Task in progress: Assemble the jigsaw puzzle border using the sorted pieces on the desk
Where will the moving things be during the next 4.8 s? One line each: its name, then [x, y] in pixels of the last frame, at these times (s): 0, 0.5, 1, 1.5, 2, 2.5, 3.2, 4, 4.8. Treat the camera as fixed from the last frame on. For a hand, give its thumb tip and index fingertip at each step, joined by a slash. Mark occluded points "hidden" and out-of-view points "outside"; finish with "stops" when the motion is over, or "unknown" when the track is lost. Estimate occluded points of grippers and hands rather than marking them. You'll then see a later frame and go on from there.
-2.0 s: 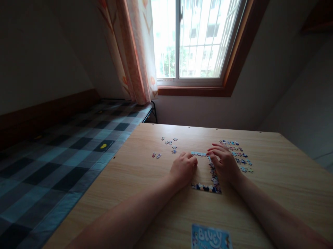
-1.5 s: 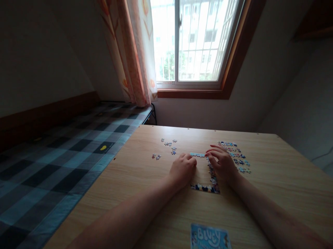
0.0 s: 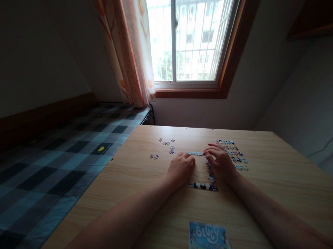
light blue jigsaw piece: [171, 152] [171, 152] [177, 155] [183, 158] [185, 158] [188, 161] stops
left hand: [193, 162]/[194, 165] [190, 160]/[193, 158] [184, 157]/[179, 150] [177, 156]/[185, 151] [184, 158]/[188, 156] [182, 157]/[187, 156] [180, 156]/[187, 157] [186, 156]/[188, 154] [175, 151]/[182, 148]

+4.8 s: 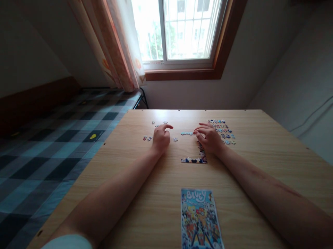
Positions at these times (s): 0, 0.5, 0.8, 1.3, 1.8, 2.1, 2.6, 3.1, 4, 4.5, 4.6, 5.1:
light blue jigsaw piece: [175, 140] [175, 140] [175, 140] hidden hidden hidden hidden [169, 139] [179, 143] stops
left hand: [166, 132]/[173, 129] [162, 131]/[167, 127] [162, 131]/[167, 128] [179, 141]/[183, 146] [181, 146]/[183, 149] [178, 142]/[181, 146] [171, 134]/[175, 134] [168, 129]/[169, 129] [170, 137]/[177, 139] [176, 142]/[178, 137] [177, 142]/[178, 138] [178, 142]/[181, 143]
right hand: [196, 132]/[193, 135] [196, 132]/[193, 135] [196, 132]/[193, 135] [195, 133]/[193, 135] [195, 133]/[193, 135] [194, 133]/[192, 135] [195, 133]/[192, 135] [195, 132]/[192, 135] [195, 132]/[192, 135] [188, 147]/[182, 146] [187, 146]/[181, 144] [191, 136]/[186, 136]

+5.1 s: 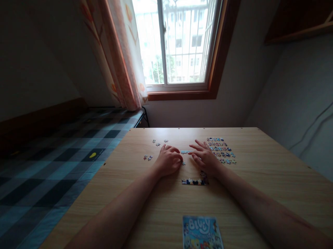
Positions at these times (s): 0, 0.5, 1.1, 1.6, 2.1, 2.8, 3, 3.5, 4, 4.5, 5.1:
light blue jigsaw piece: [184, 163] [183, 158] [185, 154] stops
left hand: [180, 162]/[183, 162] [179, 158]/[180, 159] [181, 153]/[182, 154] [182, 153]/[183, 154] [183, 153]/[184, 156] [182, 153]/[183, 155] [182, 153]/[183, 155] [180, 153]/[181, 154] [181, 153]/[181, 155] [169, 149]/[173, 151] [169, 153]/[174, 155]

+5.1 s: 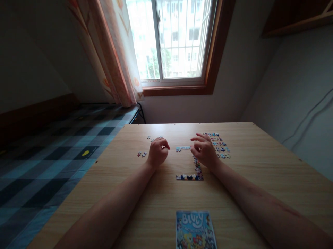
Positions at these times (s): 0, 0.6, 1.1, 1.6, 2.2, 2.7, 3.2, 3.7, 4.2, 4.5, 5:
small blue patterned jigsaw piece: hidden hidden [161, 150] [164, 153] [171, 155] [174, 153] [178, 152] stops
left hand: [163, 149]/[168, 151] [159, 141]/[165, 142] [161, 151]/[163, 149] [163, 154]/[165, 154] [170, 155]/[171, 156] [174, 155]/[175, 153] [179, 153]/[179, 152] [179, 154]/[179, 152] [178, 153]/[179, 154] [179, 154]/[179, 153] [176, 153]/[179, 148]
right hand: [192, 146]/[197, 154] [193, 146]/[197, 154] [192, 147]/[197, 154] [190, 146]/[187, 150] [187, 147]/[182, 149] [187, 148]/[181, 148] [186, 148]/[182, 148] [186, 148]/[181, 149] [186, 149]/[182, 150] [186, 148]/[182, 148] [190, 144]/[185, 145]

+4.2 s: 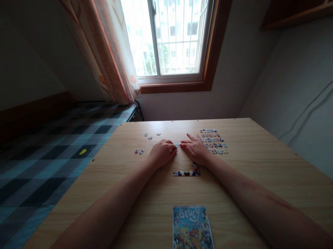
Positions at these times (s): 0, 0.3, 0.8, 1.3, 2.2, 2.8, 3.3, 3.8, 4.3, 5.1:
left hand: [175, 150]/[176, 151] [176, 151]/[177, 150] [173, 150]/[176, 145] [167, 146]/[172, 141] [174, 148]/[177, 143] [173, 148]/[175, 147] [181, 165]/[178, 167] [144, 136]/[144, 132] [144, 146]/[145, 144] [166, 167]/[169, 168]
right hand: [183, 145]/[179, 147] [183, 145]/[179, 145] [187, 141]/[182, 142] [195, 135]/[187, 137] [195, 135]/[189, 140] [194, 137]/[188, 141] [194, 138]/[187, 142] [193, 139]/[187, 142] [192, 140]/[186, 144] [188, 143]/[184, 148]

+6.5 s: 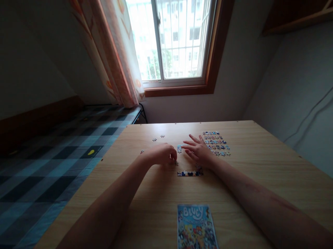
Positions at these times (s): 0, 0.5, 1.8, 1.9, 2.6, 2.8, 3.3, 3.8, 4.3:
small multicolored jigsaw piece: [176, 163] [177, 154] [180, 154] stops
left hand: [170, 161]/[175, 162] [175, 155]/[177, 154] [178, 153]/[180, 154] [178, 153]/[180, 154] [175, 150]/[176, 150] [175, 150]/[176, 150] [175, 148]/[175, 149] [174, 147]/[173, 149] [175, 151]/[174, 152]
right hand: [186, 151]/[181, 148] [185, 152]/[179, 149] [185, 152]/[180, 149] [185, 151]/[181, 150] [187, 149]/[184, 153] [187, 149]/[184, 154] [189, 147]/[188, 149] [191, 147]/[189, 149] [193, 145]/[189, 150]

